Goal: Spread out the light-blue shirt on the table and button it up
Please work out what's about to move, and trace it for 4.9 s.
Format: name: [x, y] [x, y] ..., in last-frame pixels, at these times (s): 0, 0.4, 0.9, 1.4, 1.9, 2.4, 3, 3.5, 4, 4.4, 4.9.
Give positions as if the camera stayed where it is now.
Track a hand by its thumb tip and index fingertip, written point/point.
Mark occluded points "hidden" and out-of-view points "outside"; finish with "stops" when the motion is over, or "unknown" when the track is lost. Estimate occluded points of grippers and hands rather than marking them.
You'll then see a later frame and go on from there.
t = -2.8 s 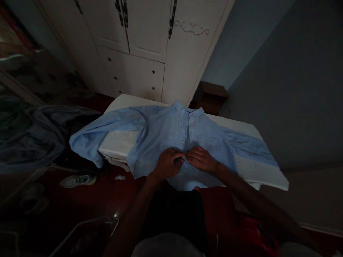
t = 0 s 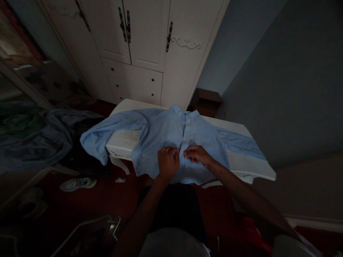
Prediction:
left hand: [178, 152]/[180, 150] [180, 151]/[182, 153] [179, 153]/[180, 151] [178, 155]/[182, 152] [182, 159]/[183, 157] [179, 165]/[177, 154] [174, 166]/[174, 156] [179, 141]/[182, 140] [178, 142]/[182, 142] [179, 139]/[182, 140] [180, 139]/[184, 140]
right hand: [184, 155]/[184, 155] [185, 155]/[184, 155] [184, 153]/[184, 155] [185, 156]/[183, 158] [184, 156]/[181, 158] [197, 154]/[196, 146] [214, 156]/[214, 150] [193, 140]/[186, 136] [186, 142]/[183, 142] stops

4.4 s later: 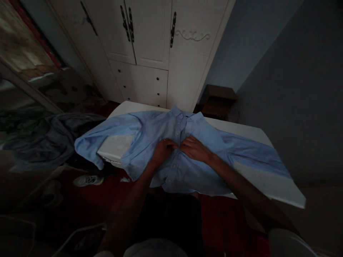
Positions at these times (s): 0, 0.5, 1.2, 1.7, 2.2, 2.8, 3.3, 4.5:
left hand: [175, 147]/[179, 147] [177, 146]/[181, 147] [181, 153]/[180, 145] [179, 150]/[179, 149] stops
right hand: [180, 149]/[180, 152] [181, 149]/[178, 150] [181, 151]/[179, 149] [181, 148]/[180, 150] [181, 148]/[177, 143] [181, 149]/[177, 149] [180, 148]/[180, 150] [184, 152]/[182, 154]

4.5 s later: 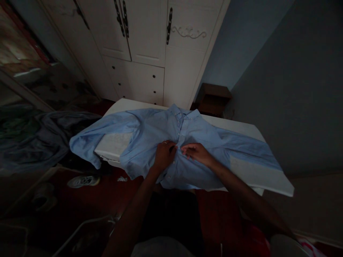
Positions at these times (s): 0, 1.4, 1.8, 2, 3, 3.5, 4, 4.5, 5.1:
left hand: [176, 147]/[177, 147] [177, 144]/[178, 140] [176, 145]/[176, 142] [172, 146]/[172, 142] [127, 146]/[121, 142] [118, 150]/[119, 151] [127, 159]/[124, 164] [132, 162]/[126, 160] [175, 137]/[178, 135]
right hand: [183, 149]/[181, 150] [181, 150]/[181, 150] [179, 149]/[179, 150] [178, 148]/[181, 150] [221, 157]/[226, 157] [236, 159]/[231, 159] [215, 154]/[213, 149] [174, 157]/[176, 145] [184, 146]/[180, 137]

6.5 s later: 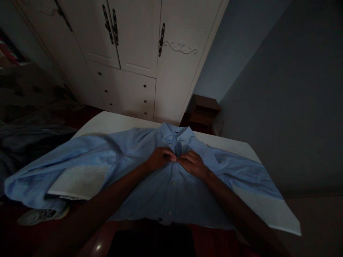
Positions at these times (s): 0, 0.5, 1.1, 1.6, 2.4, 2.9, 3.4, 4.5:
left hand: [176, 159]/[177, 160] [178, 160]/[180, 161] [178, 161]/[181, 163] [178, 166]/[180, 162] [173, 162]/[179, 156] [175, 165]/[180, 153] [177, 164]/[182, 156] [177, 162]/[182, 156]
right hand: [179, 162]/[176, 162] [181, 165]/[178, 165] [180, 165]/[180, 166] [179, 164]/[179, 163] [178, 162]/[175, 156] [178, 163]/[175, 157] [180, 163]/[178, 159] [180, 159]/[179, 154]

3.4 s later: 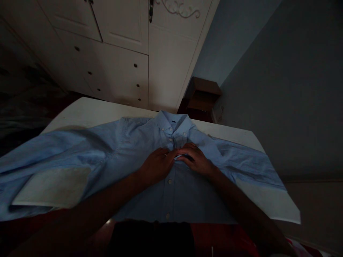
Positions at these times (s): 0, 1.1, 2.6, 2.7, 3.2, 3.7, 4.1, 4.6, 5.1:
left hand: [174, 160]/[180, 151] [174, 158]/[180, 151] [171, 157]/[177, 150] [170, 154]/[174, 151] [172, 156]/[172, 159] [173, 155]/[171, 159] [172, 155]/[173, 160] [171, 160]/[173, 160] [174, 159]/[178, 160]
right hand: [178, 159]/[175, 155] [178, 154]/[177, 148] [177, 160]/[176, 160] [176, 160]/[175, 160] [176, 161]/[175, 162] [177, 158]/[176, 158] [180, 161]/[172, 156] [186, 162]/[182, 164] [181, 161]/[176, 162]

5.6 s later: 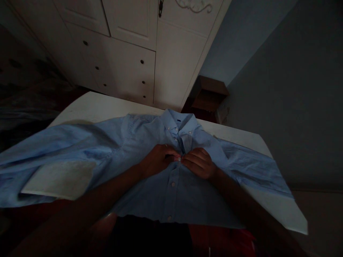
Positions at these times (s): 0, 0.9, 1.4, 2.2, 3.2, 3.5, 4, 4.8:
right hand: [185, 164]/[179, 165] [181, 160]/[181, 156] [181, 161]/[181, 161] [180, 157]/[179, 157] [180, 163]/[179, 161] [180, 163]/[180, 162] [181, 163]/[180, 163] [181, 164]/[181, 165]

